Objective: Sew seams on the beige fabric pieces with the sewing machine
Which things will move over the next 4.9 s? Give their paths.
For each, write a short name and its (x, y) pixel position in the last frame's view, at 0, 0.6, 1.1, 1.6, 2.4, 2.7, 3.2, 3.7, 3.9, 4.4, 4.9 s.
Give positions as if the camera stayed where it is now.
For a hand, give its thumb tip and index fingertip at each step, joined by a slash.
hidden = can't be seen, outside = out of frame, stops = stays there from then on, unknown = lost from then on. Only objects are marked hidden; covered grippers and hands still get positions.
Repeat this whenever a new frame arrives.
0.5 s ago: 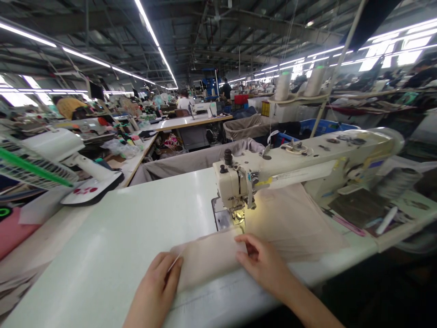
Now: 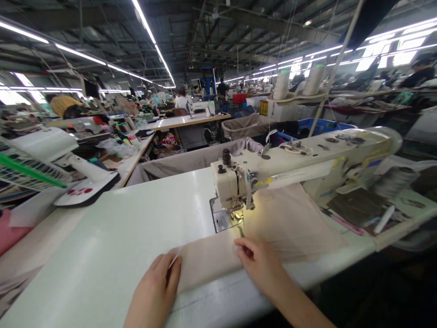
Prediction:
beige fabric piece: (207, 259) (207, 257) (208, 258) (210, 262) (209, 262) (212, 245) (227, 219) (224, 220) (223, 220) (221, 217) (220, 206)
left hand: (181, 259)/(182, 264) (180, 256)/(180, 263) (180, 255)/(180, 264) (177, 259)/(172, 273) (173, 257)/(177, 250) (192, 243)/(194, 241) (223, 213)/(225, 203) (224, 213)/(226, 203) (225, 213)/(227, 202) (231, 234)/(234, 237) (231, 230)/(237, 229)
right hand: (238, 248)/(231, 246) (239, 249)/(232, 247) (240, 245)/(236, 255) (241, 247)/(237, 250) (241, 247)/(236, 248) (239, 246)/(235, 248) (240, 248)/(234, 242) (240, 247)/(234, 240) (239, 246)/(234, 240) (238, 245)/(232, 239) (235, 235)/(229, 228)

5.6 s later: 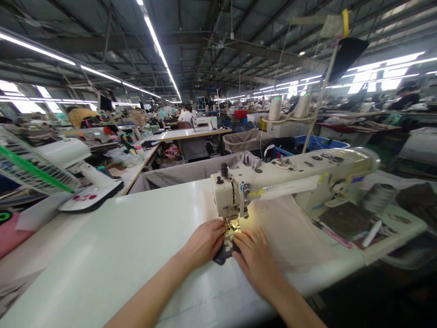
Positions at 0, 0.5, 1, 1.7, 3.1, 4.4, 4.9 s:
beige fabric piece: (215, 213) (201, 259) (201, 259) (199, 230) (211, 258) (201, 246) (200, 246)
left hand: (225, 236)/(232, 233) (232, 266)/(235, 257) (229, 267)/(237, 257) (223, 233)/(230, 229) (185, 246)/(184, 249) (226, 245)/(232, 238) (226, 244)/(232, 238)
right hand: (236, 249)/(229, 241) (237, 256)/(231, 255) (239, 257)/(233, 258) (233, 243)/(230, 239) (249, 268)/(231, 272) (243, 254)/(229, 257) (242, 253)/(230, 255)

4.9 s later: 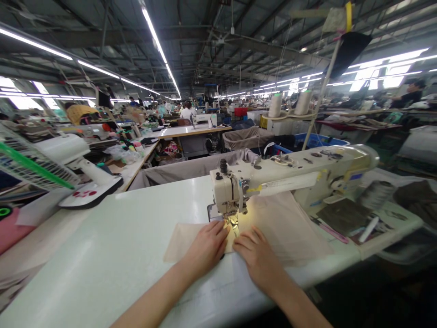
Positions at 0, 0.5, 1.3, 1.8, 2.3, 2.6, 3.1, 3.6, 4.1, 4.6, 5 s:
beige fabric piece: (199, 241) (200, 240) (200, 219) (199, 220) (227, 272) (227, 272) (225, 251) (225, 244) (207, 230) (201, 197) (198, 184)
left hand: (225, 239)/(230, 233) (229, 256)/(234, 253) (223, 231)/(230, 227) (221, 229)/(230, 224) (227, 252)/(234, 249) (227, 255)/(235, 249) (223, 236)/(229, 234) (221, 234)/(229, 227) (209, 264)/(214, 244) (203, 221)/(207, 214) (247, 252)/(252, 234)
right hand: (240, 248)/(229, 250) (240, 251)/(228, 250) (241, 241)/(228, 241) (243, 242)/(228, 241) (238, 253)/(231, 253) (239, 255)/(231, 257) (233, 236)/(229, 240) (235, 235)/(230, 238) (267, 249)/(260, 243) (267, 241)/(264, 244) (267, 235)/(264, 241)

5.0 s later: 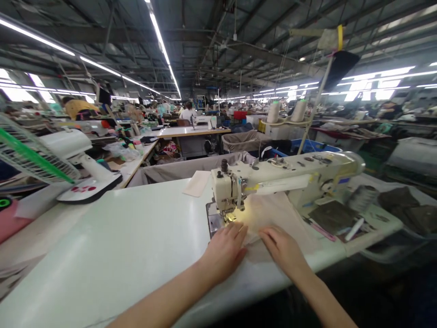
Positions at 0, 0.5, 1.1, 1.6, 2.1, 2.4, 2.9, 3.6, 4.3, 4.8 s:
beige fabric piece: (274, 223) (271, 225) (212, 282) (208, 253) (205, 253) (205, 253) (207, 253) (207, 257) (211, 241) (221, 224)
left hand: (242, 247)/(248, 230) (246, 234)/(255, 234) outside/(195, 305) (183, 245)/(178, 258) (181, 248)/(177, 254) (181, 246)/(177, 254) (182, 244)/(177, 254) (173, 253)/(170, 261) (199, 236)/(198, 231) (219, 220)/(221, 208)
right hand: (262, 231)/(259, 238) (260, 237)/(257, 231) (265, 302)/(238, 295) (237, 243)/(238, 233) (233, 244)/(229, 247) (234, 245)/(229, 248) (235, 243)/(230, 248) (234, 243)/(232, 250) (235, 244)/(231, 247) (230, 249)/(226, 243)

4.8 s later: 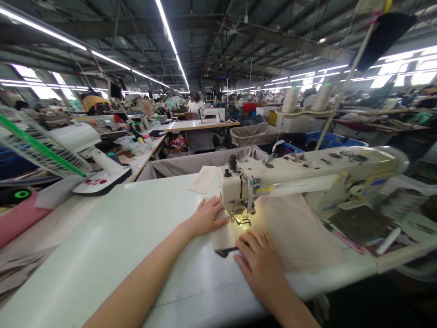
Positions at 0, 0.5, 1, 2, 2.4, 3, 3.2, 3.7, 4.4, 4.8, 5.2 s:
beige fabric piece: (229, 224) (226, 223) (225, 220) (218, 207) (216, 207) (204, 216) (202, 251) (203, 252) (203, 249) (202, 225) (202, 224)
left hand: (226, 220)/(228, 207) (228, 218)/(232, 207) (230, 237)/(234, 239) (227, 230)/(235, 224) (227, 231)/(234, 223) (228, 229)/(232, 229) (228, 241)/(234, 243) (229, 241)/(236, 239) (234, 251)/(239, 250) (229, 230)/(235, 232) (228, 227)/(235, 228)
right hand: (238, 253)/(233, 246) (237, 252)/(233, 245) (238, 252)/(232, 243) (239, 244)/(233, 237) (240, 246)/(233, 239) (239, 245)/(233, 238) (236, 251)/(231, 245) (236, 250)/(232, 244) (239, 247)/(233, 243) (235, 235)/(231, 234) (238, 241)/(232, 237)

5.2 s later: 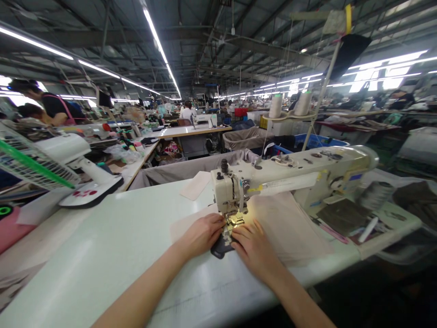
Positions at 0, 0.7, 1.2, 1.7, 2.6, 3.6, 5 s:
beige fabric piece: (198, 229) (207, 253) (209, 255) (204, 253) (203, 255) (200, 246) (201, 243)
left hand: (224, 229)/(230, 230) (199, 228)/(197, 230) (204, 242)/(209, 240) (219, 246)/(228, 230) (229, 261)/(229, 230) (229, 245)/(236, 233) (229, 243)/(234, 231)
right hand: (234, 242)/(229, 238) (248, 244)/(234, 237) (250, 269)/(235, 276) (242, 250)/(234, 235) (239, 268)/(231, 231) (241, 257)/(232, 257) (240, 253)/(231, 254)

